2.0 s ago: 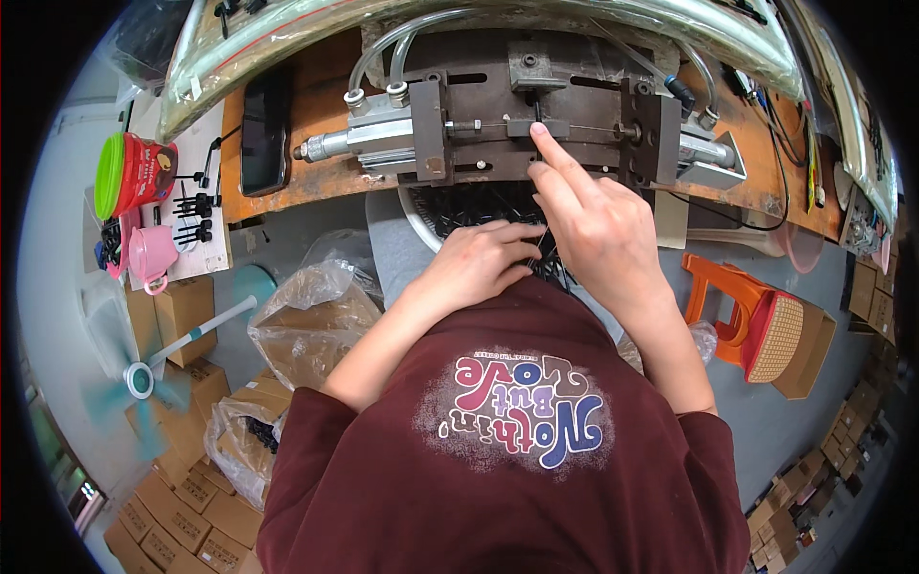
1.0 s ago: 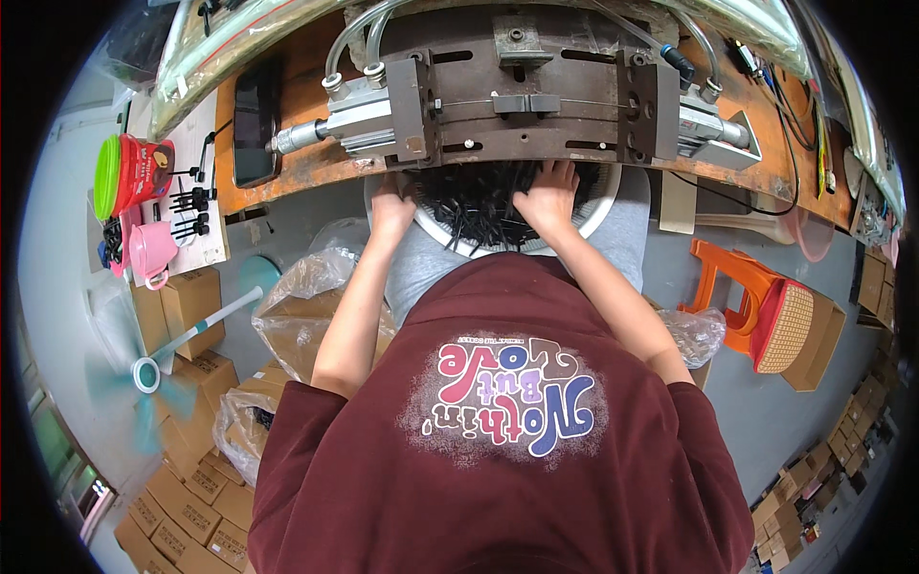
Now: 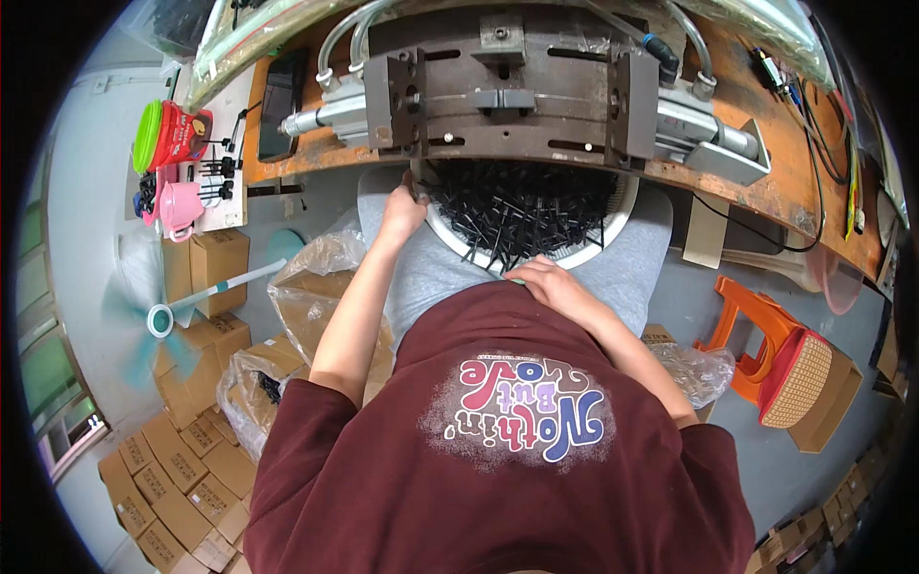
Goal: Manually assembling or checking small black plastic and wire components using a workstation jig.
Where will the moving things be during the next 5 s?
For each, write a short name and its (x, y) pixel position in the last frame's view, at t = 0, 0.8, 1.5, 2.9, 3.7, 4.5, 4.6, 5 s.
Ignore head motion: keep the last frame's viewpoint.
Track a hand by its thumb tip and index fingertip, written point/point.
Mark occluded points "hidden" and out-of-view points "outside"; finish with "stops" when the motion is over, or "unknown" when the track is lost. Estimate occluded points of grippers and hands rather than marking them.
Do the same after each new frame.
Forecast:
white basin of black parts: (520, 210) (521, 202) (502, 217) stops
small bunch of black plastic stems: hidden hidden hidden outside hidden (709, 97) (703, 99) (681, 141)
left hand: (425, 199)/(412, 173) (435, 214)/(423, 188) (478, 274)/(487, 251) (381, 122)/(369, 95) outside (500, 192)/(506, 154) (503, 192)/(512, 157) (508, 182)/(514, 154)
right hand: (528, 285)/(510, 278) (527, 292)/(527, 282) outside outside unknown

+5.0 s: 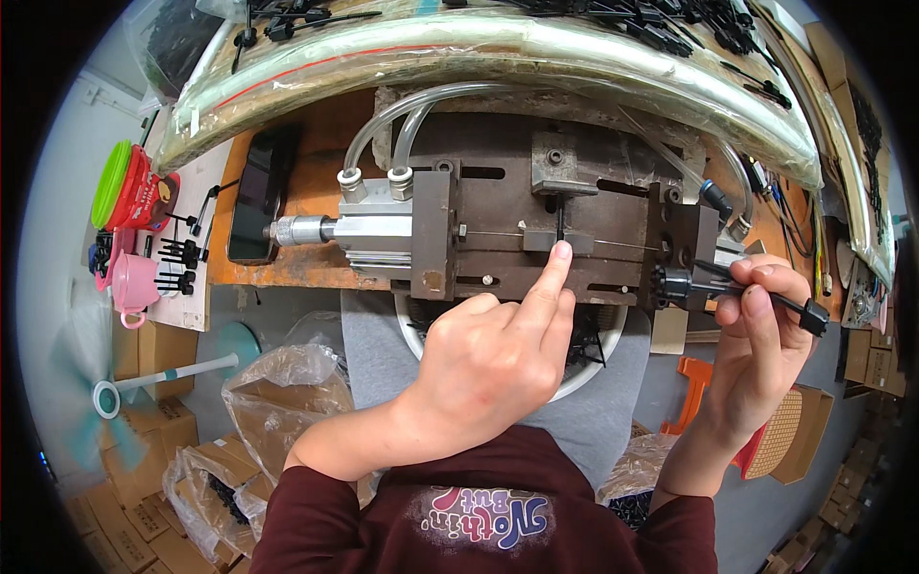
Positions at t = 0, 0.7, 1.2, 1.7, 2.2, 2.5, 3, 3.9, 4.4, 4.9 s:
small bunch of black plastic stems: (735, 291) (752, 314) (706, 314) (558, 221) (558, 222) hidden hidden hidden hidden hidden
few black plastic stems: hidden hidden hidden hidden outside outside (631, 259) (480, 278) (493, 284) (480, 327)
black plastic stem with cap: hidden hidden hidden hidden hidden hidden hidden (559, 224) (559, 257) hidden
left hand: (542, 325)/(554, 296) (534, 353)/(556, 319) (540, 330)/(556, 299) outside outside outside (513, 219)/(564, 187) (477, 311)/(494, 281) (496, 320)/(516, 287) (501, 351)/(516, 273)
right hand: (747, 296)/(756, 269) (726, 302)/(735, 255) (667, 364)/(711, 308) (553, 323)/(564, 309) (556, 320)/(562, 305) (574, 306)/(601, 261) (605, 362)/(648, 264) (559, 317)/(564, 309) (548, 372)/(547, 340) (555, 331)/(561, 311)

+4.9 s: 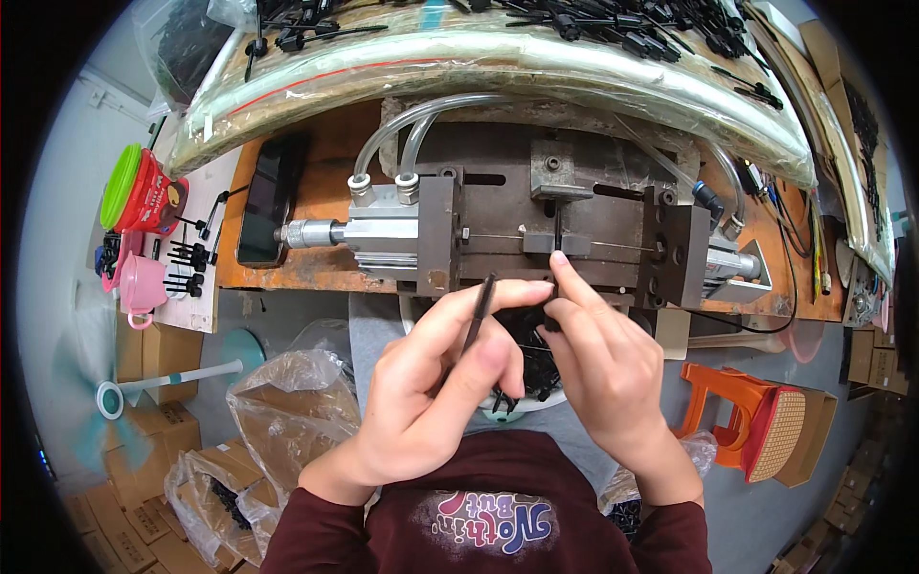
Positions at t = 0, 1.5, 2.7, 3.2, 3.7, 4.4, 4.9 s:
handful of black plastic stems: hidden (716, 13) (650, 358) (631, 352) (653, 353) (648, 341) (658, 342)
black plastic stem with cap: hidden hidden (556, 234) (554, 265) hidden hidden hidden
black plastic stem with cap: hidden hidden hidden hidden hidden (586, 260) (557, 232)
left hand: (501, 344)/(515, 272) (551, 323)/(554, 301) (549, 334)/(560, 304) (581, 401)/(596, 364) (552, 331)/(554, 302) (551, 377)/(563, 347) (553, 339)/(562, 303)
right hand: (555, 330)/(560, 311) (693, 18)/(707, 19) (649, 327)/(639, 339) (605, 327)/(615, 341) (657, 334)/(650, 324) (657, 315)/(642, 306) (672, 332)/(670, 314)

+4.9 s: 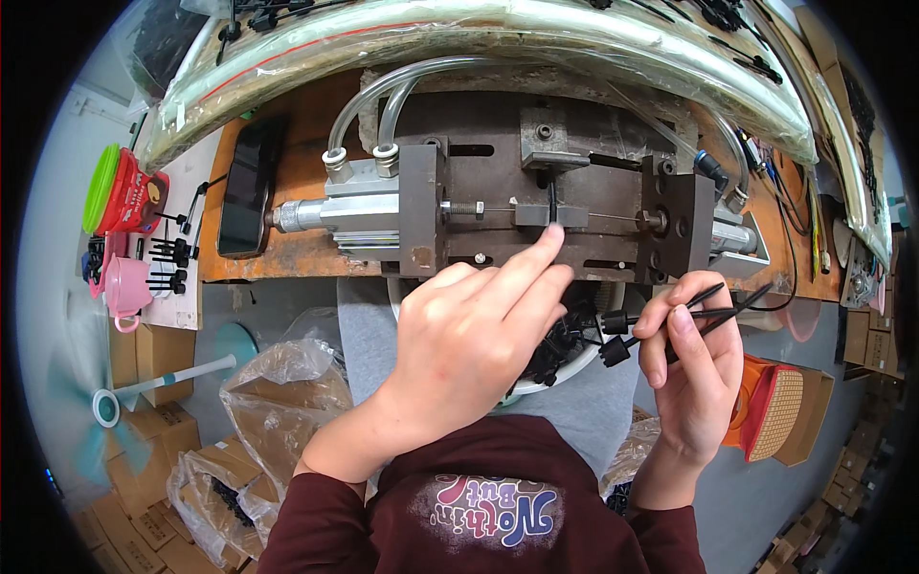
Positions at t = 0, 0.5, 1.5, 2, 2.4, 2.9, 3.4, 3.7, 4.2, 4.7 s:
handful of black plastic stems: (663, 321) (663, 316) (677, 320) (646, 334) (708, 328) (663, 323) hidden hidden hidden hidden
black plastic stem with cap: hidden (545, 217) (590, 235) (546, 447) (584, 344) (569, 463) (587, 336) (593, 342) (592, 353) (648, 305)
black plastic stem with cap: hidden hidden hidden hidden (552, 203) (551, 235) hidden hidden hidden hidden
left hand: (552, 319)/(561, 281) (548, 337)/(567, 302) (554, 327)/(566, 293) (570, 413)/(601, 380) (539, 312)/(547, 282) (572, 391)/(604, 356) (540, 312)/(546, 281) (546, 327)/(560, 281) (548, 399)/(558, 390) (158, 182)/(152, 157)
right hand: (679, 311)/(676, 292) (690, 291)/(674, 273) (707, 313)/(671, 311) (653, 300)/(608, 282) (751, 324)/(677, 349) (647, 335)/(634, 321) (656, 337)/(659, 288) (592, 359)/(605, 311) (637, 306)/(611, 298) (689, 309)/(669, 285)

